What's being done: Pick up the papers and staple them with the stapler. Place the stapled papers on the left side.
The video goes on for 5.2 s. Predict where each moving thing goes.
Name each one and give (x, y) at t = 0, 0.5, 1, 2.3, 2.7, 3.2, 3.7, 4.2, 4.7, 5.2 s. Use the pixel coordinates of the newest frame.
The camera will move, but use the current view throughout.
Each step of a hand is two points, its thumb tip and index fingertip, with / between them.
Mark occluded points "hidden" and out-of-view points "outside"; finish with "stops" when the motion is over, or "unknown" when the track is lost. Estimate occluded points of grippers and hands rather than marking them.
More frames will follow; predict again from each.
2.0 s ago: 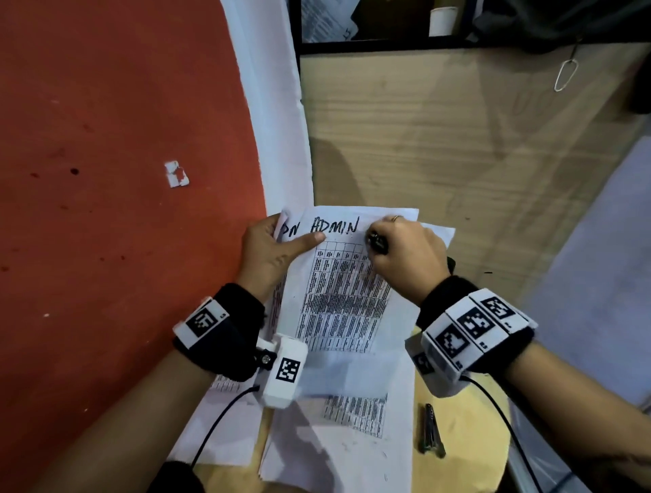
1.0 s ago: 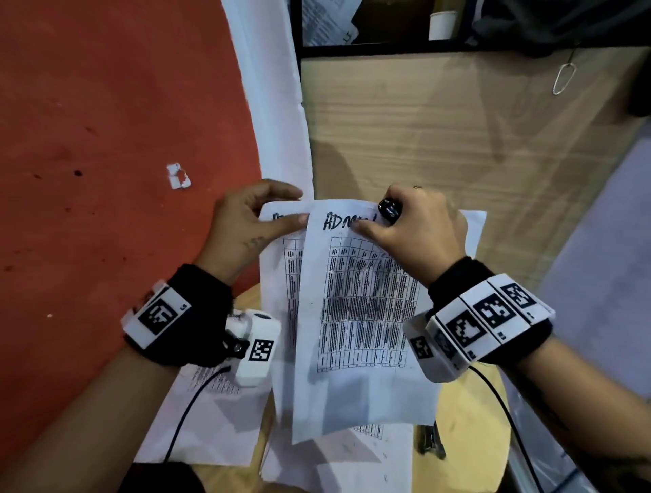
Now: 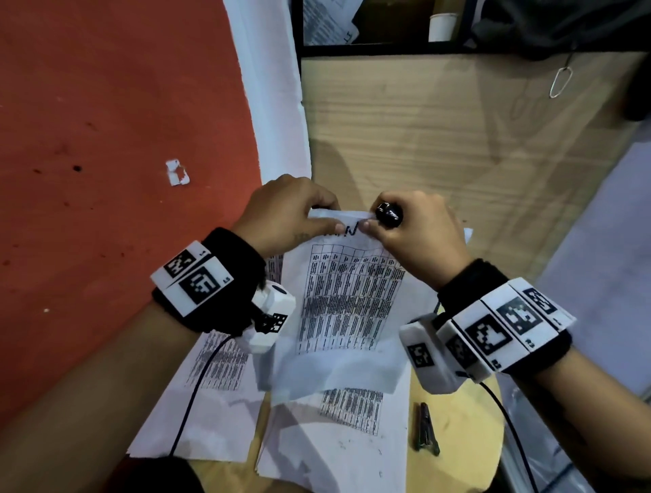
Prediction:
small black staple remover: (389, 213) (423, 201) (373, 230) (360, 229) (369, 222) (376, 223) (396, 273) (413, 231) (413, 278) (368, 375)
set of printed ADMIN sheets: (348, 305) (353, 311) (353, 314) (355, 323) (354, 315) (346, 311) (325, 292) (342, 237) (264, 276) (226, 376)
left hand: (347, 225)/(335, 226) (339, 227)/(324, 235) (340, 232)/(331, 234) (348, 235)/(340, 229) (343, 222)/(343, 217) (333, 214)/(320, 218) (308, 224)/(302, 227) (259, 179)/(278, 194) (220, 256)/(214, 250) (190, 352)/(174, 357)
right hand: (358, 220)/(371, 220) (390, 189)/(401, 200) (355, 249)/(357, 210) (339, 237)/(345, 213) (339, 235)/(353, 198) (344, 229)/(358, 205) (380, 300)/(380, 268) (421, 245)/(404, 224) (394, 270)/(399, 270) (352, 370)/(357, 376)

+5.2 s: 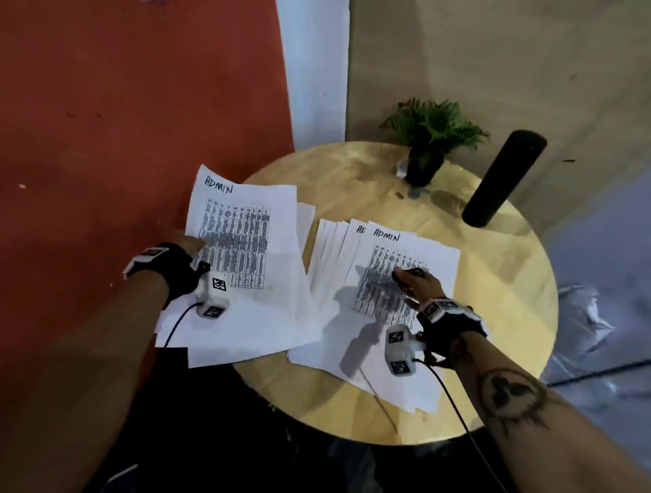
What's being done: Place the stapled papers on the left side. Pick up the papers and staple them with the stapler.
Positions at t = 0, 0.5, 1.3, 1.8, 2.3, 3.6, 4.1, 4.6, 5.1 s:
small black staple remover: (412, 278) (401, 283) (419, 296) (417, 296) (416, 297) (542, 189) (576, 197) (621, 184) (517, 50)
set of printed ADMIN sheets: (249, 269) (236, 264) (257, 281) stops
set of printed ADMIN sheets: (381, 310) (381, 310) (381, 310) (381, 310) (381, 309) (446, 185) (474, 180) (482, 176) (488, 181)
left hand: (207, 240)/(191, 244) (209, 245)/(195, 243) (342, 280)/(316, 265) (358, 281)/(331, 274) (358, 284)/(344, 278) (361, 117)/(354, 143) (409, 82)/(415, 66) (432, 70)/(443, 63) (507, 26)/(442, 52)
right hand: (394, 271)/(399, 277) (391, 272)/(393, 278) (406, 289)/(411, 299) (400, 284)/(403, 301) (399, 286)/(404, 300) (562, 215)/(525, 178) (579, 228)/(558, 180) (638, 212)/(595, 157) (480, 84)/outside

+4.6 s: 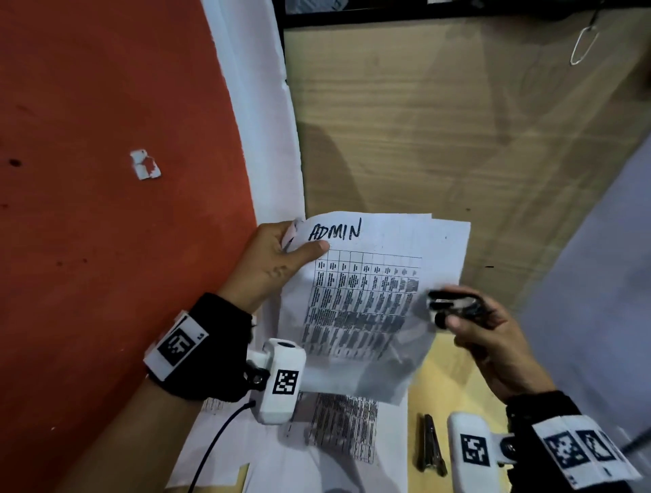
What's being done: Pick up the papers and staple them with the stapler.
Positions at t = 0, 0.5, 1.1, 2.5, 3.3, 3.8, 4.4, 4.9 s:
small black staple remover: (456, 308) (353, 243) (352, 248) (363, 247) (375, 252) (370, 250) (351, 242) (347, 245)
set of printed ADMIN sheets: (361, 310) (342, 323) (344, 342) (351, 317) (321, 327) (315, 310) (344, 357) (338, 353)
left hand: (325, 241)/(332, 236) (340, 236)/(325, 234) (345, 242)/(345, 230) (345, 226)/(341, 227) (316, 251)/(308, 251) (348, 238)/(332, 213) (337, 234)/(309, 247) (341, 237)/(317, 246)
right hand: (460, 330)/(445, 287) (339, 260)/(339, 216) (340, 264)/(335, 225) (347, 249)/(352, 228) (359, 285)/(358, 245) (347, 285)/(345, 234) (336, 256)/(337, 208) (330, 253)/(331, 216)

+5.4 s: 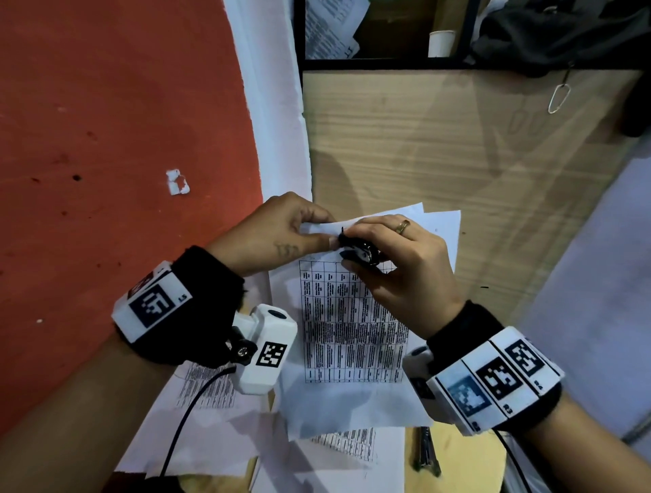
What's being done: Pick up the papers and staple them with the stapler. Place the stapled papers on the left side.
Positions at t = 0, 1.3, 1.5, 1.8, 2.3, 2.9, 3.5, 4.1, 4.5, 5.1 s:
small black staple remover: (359, 251) (357, 272) (356, 273) (363, 253) (370, 277) (375, 299) (399, 293) (377, 371) (376, 440) (368, 441)
set of printed ADMIN sheets: (354, 327) (343, 313) (346, 313) (349, 306) (359, 319) (332, 300) (329, 292) (226, 329) (213, 382) (216, 383)
left hand: (346, 243)/(342, 246) (350, 242)/(347, 244) (351, 245)/(344, 248) (346, 235)/(336, 247) (328, 243)/(330, 258) (315, 228)/(312, 232) (273, 214)/(267, 186) (196, 310)/(183, 296) (179, 364)/(166, 358) (298, 369)/(291, 363)
right hand: (347, 253)/(346, 232) (343, 245)/(347, 250) (344, 246)/(347, 251) (343, 241)/(340, 250) (341, 253)/(343, 262) (371, 303)/(365, 309) (380, 272)/(384, 273) (372, 334)/(372, 354) (364, 434)/(374, 420) (349, 450)/(362, 443)

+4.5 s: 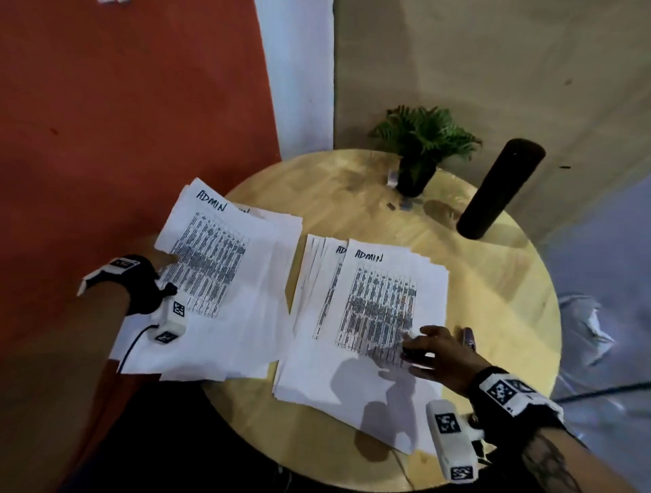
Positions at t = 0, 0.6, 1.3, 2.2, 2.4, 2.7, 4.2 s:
small black staple remover: (415, 354) (401, 349) (404, 349) (474, 299) (515, 257) (573, 231) hidden
set of printed ADMIN sheets: (219, 285) (217, 311) stops
set of printed ADMIN sheets: (371, 341) (371, 341) (371, 341) (385, 296) (396, 271) (420, 244) (566, 246)
left hand: (179, 260)/(163, 253) (319, 269)/(310, 260) (365, 286)/(340, 273) (362, 282)/(354, 263) (366, 269)/(363, 243) (348, 216)/(331, 203) outside
right hand: (401, 347)/(412, 331) (379, 357)/(394, 349) (381, 357)/(395, 351) (451, 289)/(463, 289) (521, 264)/(492, 243) (582, 245)/(538, 212) unknown

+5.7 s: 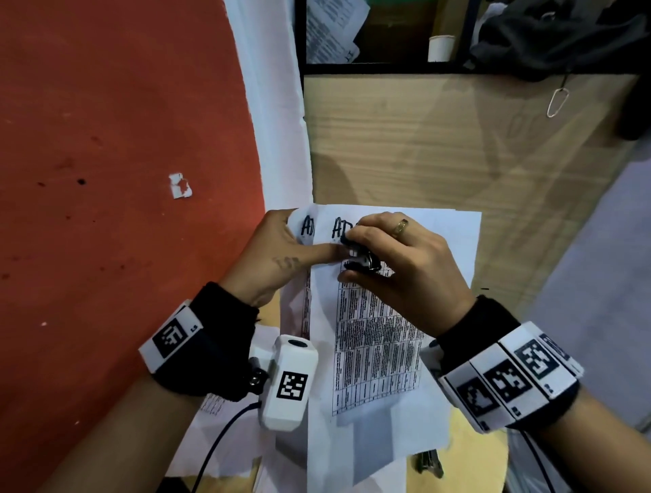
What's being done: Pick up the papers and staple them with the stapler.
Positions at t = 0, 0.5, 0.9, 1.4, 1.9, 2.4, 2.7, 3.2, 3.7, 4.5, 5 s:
small black staple remover: (362, 255) (365, 253) (375, 242) (388, 291) (408, 265) (424, 260) (433, 269) (442, 275) (445, 275) (363, 236) (361, 236)
set of printed ADMIN sheets: (378, 335) (378, 336) (390, 322) (340, 291) (340, 306) (354, 286) (362, 295) (367, 312) (367, 314) (363, 312) (360, 318)
left hand: (355, 251)/(354, 221) (348, 252)/(351, 218) (351, 242)/(348, 213) (321, 225)/(287, 229) (297, 241)/(298, 217) (329, 239)/(312, 213) (336, 240)/(327, 229) (332, 230)/(319, 232) (334, 222)/(322, 223) (350, 230)/(337, 242) (349, 238)/(340, 240)
right hand: (340, 268)/(350, 236) (340, 261)/(351, 237) (341, 256)/(357, 228) (363, 303)/(380, 286) (412, 271)/(396, 254) (431, 270)/(409, 245) (441, 279)/(416, 252) (436, 283)/(427, 257) (418, 287)/(428, 254) (342, 251)/(351, 215) (338, 250)/(350, 216)

